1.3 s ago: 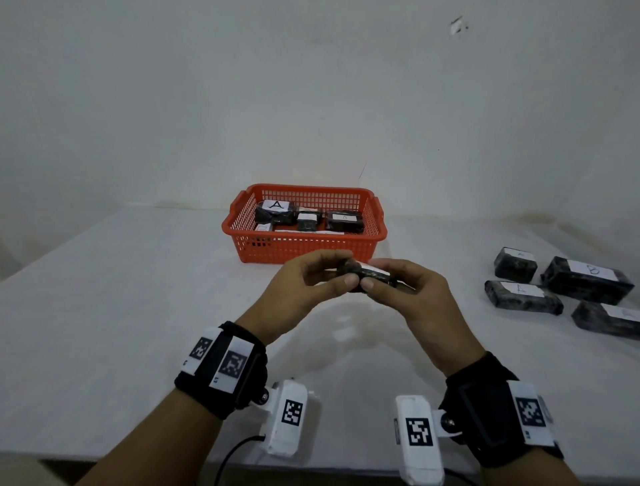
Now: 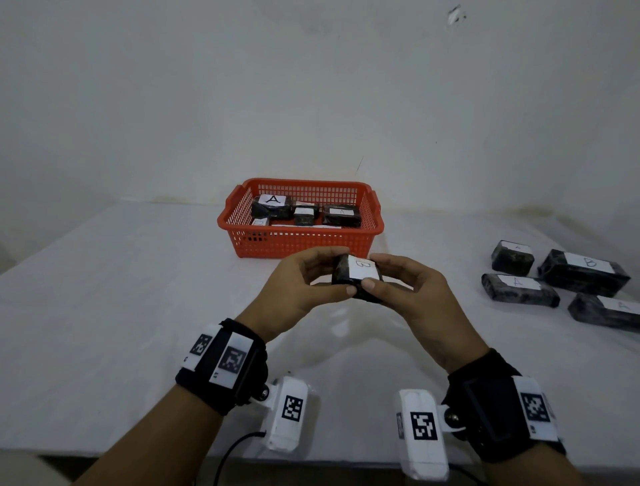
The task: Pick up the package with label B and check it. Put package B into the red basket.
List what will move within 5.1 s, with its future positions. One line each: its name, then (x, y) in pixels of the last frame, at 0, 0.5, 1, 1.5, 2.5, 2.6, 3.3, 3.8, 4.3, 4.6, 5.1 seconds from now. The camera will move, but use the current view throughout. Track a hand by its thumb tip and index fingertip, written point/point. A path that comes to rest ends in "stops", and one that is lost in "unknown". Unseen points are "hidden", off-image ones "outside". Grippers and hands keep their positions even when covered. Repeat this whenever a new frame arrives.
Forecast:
small black wrapped package with white label B: (357, 275) (358, 285) (367, 277) (367, 279) (358, 281) (355, 283) (360, 274) (357, 274) (346, 262) (339, 252) (339, 244)
left hand: (351, 287)/(347, 251) (349, 279)/(347, 244) (365, 276)/(363, 258) (354, 276)/(360, 264) (339, 247)/(358, 276) (335, 249)/(354, 281) (352, 293)/(354, 262) (343, 280)/(351, 266) (334, 265)/(341, 252) (332, 261)/(331, 247) (331, 230)/(329, 230)
right hand: (369, 281)/(373, 256) (370, 284)/(372, 263) (381, 266)/(370, 264) (377, 280)/(374, 266) (367, 291)/(377, 246) (361, 309)/(368, 250) (369, 284)/(370, 257) (368, 279)/(366, 260) (362, 261)/(356, 246) (360, 244)/(351, 242) (351, 228)/(342, 229)

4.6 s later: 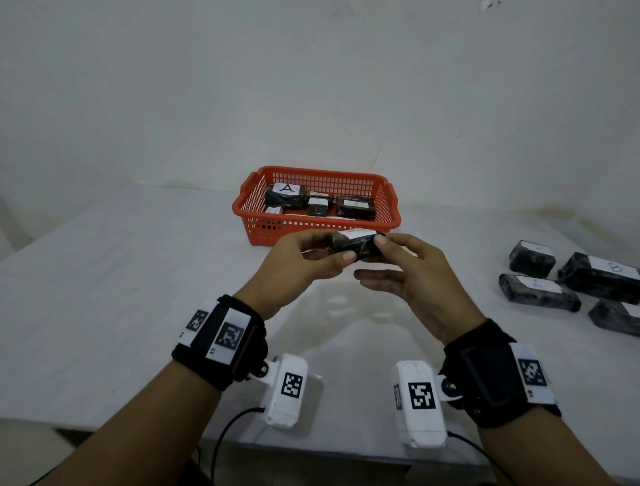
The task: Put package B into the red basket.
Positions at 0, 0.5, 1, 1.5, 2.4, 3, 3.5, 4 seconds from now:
small black wrapped package with white label B: (357, 243) (356, 236) (328, 198) (315, 196) (297, 206) (295, 211) stops
left hand: (350, 253)/(349, 238) (350, 221)/(346, 221) (327, 185)/(323, 195) (309, 185)/(303, 192) (288, 203)/(284, 208) (289, 202)/(282, 208) unknown
right hand: (380, 237)/(369, 234) (370, 220)/(359, 221) (334, 185)/(332, 191) (320, 189)/(324, 195) (303, 205)/(311, 209) stops

